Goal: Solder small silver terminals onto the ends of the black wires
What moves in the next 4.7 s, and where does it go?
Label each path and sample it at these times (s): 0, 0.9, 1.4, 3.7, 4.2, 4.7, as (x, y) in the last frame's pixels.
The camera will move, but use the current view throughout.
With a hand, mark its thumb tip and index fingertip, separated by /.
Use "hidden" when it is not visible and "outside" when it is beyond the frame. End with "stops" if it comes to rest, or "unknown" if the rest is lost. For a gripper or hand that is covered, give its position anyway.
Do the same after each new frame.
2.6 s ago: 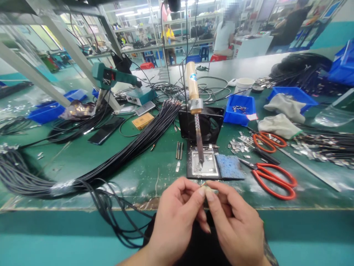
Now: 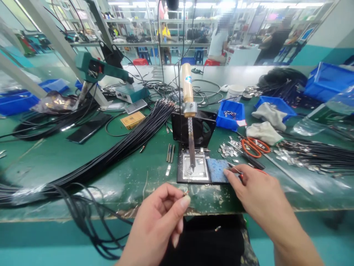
blue sponge: (218, 170) (194, 190) (194, 196) (219, 179) stops
black wire: (184, 195) (180, 207) (184, 225) hidden hidden (186, 213)
small silver terminal: hidden hidden hidden hidden (235, 99) (242, 208)
left hand: (189, 195)/(184, 205) (187, 210)/(184, 183) (193, 232)/(191, 196) unknown
right hand: (227, 170)/(232, 173) (203, 185)/(207, 194) (203, 191)/(206, 198) (221, 113)/(222, 107) (231, 104)/(231, 105) (245, 210)/(239, 212)

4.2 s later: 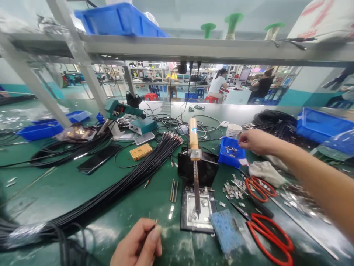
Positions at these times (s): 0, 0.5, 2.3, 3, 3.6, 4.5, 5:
small silver terminal: (238, 137) outside outside outside outside outside outside
right hand: (235, 142)/(235, 142) outside outside outside outside outside outside

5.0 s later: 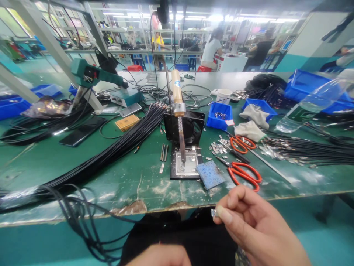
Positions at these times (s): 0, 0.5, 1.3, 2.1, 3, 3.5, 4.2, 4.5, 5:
black wire: hidden (167, 223) (180, 224) (174, 210) (172, 205) (171, 206) (178, 214) (172, 215) (168, 205)
small silver terminal: (213, 213) (203, 224) (199, 217) (200, 214) (199, 217) (205, 221) (193, 229) (189, 227) (185, 217)
thin solder wire: hidden hidden hidden hidden hidden (188, 221) (194, 217) (192, 218) (194, 211)
right hand: (220, 212)/(230, 216) (210, 218)/(226, 225) (204, 220)/(217, 226) (205, 217)/(219, 221) (205, 218)/(218, 221) (206, 220)/(211, 214) (197, 221)/(194, 228) (198, 221)/(194, 223) (203, 213)/(201, 214)

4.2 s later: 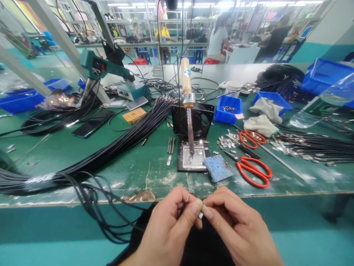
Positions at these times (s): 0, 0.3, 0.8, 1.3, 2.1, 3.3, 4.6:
black wire: (185, 201) (180, 201) (175, 192) (176, 196) (182, 197) (189, 186) (187, 165)
small silver terminal: (201, 215) (197, 213) (193, 204) (196, 196) (200, 200) (200, 186) (192, 163)
thin solder wire: (201, 205) (200, 205) (201, 199) (207, 202) (204, 208) (203, 195) (196, 170)
left hand: (199, 199)/(198, 219) (195, 196)/(194, 215) (193, 190)/(193, 203) (197, 196)/(197, 194) (202, 204)/(201, 195) (191, 183)/(192, 194) (188, 161)/(186, 168)
right hand: (204, 208)/(201, 215) (205, 208)/(201, 210) (210, 201)/(208, 202) (213, 207)/(213, 209) (213, 214)/(209, 211) (210, 201)/(209, 196) (201, 177)/(196, 174)

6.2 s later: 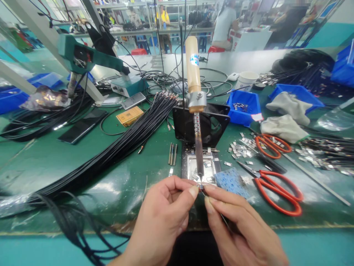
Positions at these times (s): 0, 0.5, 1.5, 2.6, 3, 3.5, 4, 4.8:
black wire: (196, 186) (197, 186) (198, 185) (197, 180) stops
small silver terminal: (201, 187) (202, 187) (203, 184) (203, 179) stops
thin solder wire: (205, 194) (205, 194) (206, 192) (205, 187) stops
left hand: (198, 183)/(196, 194) (199, 184)/(196, 195) (200, 182)/(197, 193) (199, 177)/(196, 187) stops
right hand: (211, 206)/(209, 207) (210, 205)/(208, 208) (214, 202)/(209, 202) (213, 197)/(208, 196) (212, 196)/(208, 195) stops

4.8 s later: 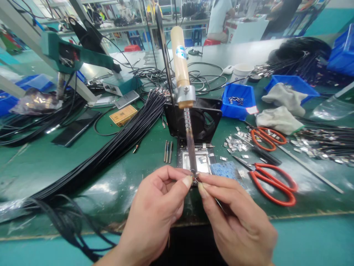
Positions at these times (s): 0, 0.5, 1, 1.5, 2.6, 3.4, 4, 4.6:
black wire: (192, 177) (192, 178) (192, 187) (192, 182) (192, 177) (192, 178) (192, 178) (191, 183)
small silver terminal: (197, 175) (196, 177) (198, 185) (198, 182) (196, 177) (196, 177) (196, 177) (197, 183)
thin solder wire: (199, 182) (199, 184) (205, 190) (220, 190) (217, 185) (217, 186) (218, 186) (218, 194)
left hand: (192, 173)/(189, 185) (190, 175)/(188, 186) (193, 185)/(194, 192) (194, 179)/(193, 187) (194, 174)/(191, 181) (195, 174)/(191, 180) (194, 173)/(190, 181) (194, 182)/(192, 189)
right hand: (207, 190)/(200, 190) (206, 191)/(199, 191) (210, 199)/(208, 198) (203, 182)/(206, 188) (201, 177)/(206, 182) (201, 176)/(206, 181) (200, 175)/(206, 180) (202, 187)/(205, 191)

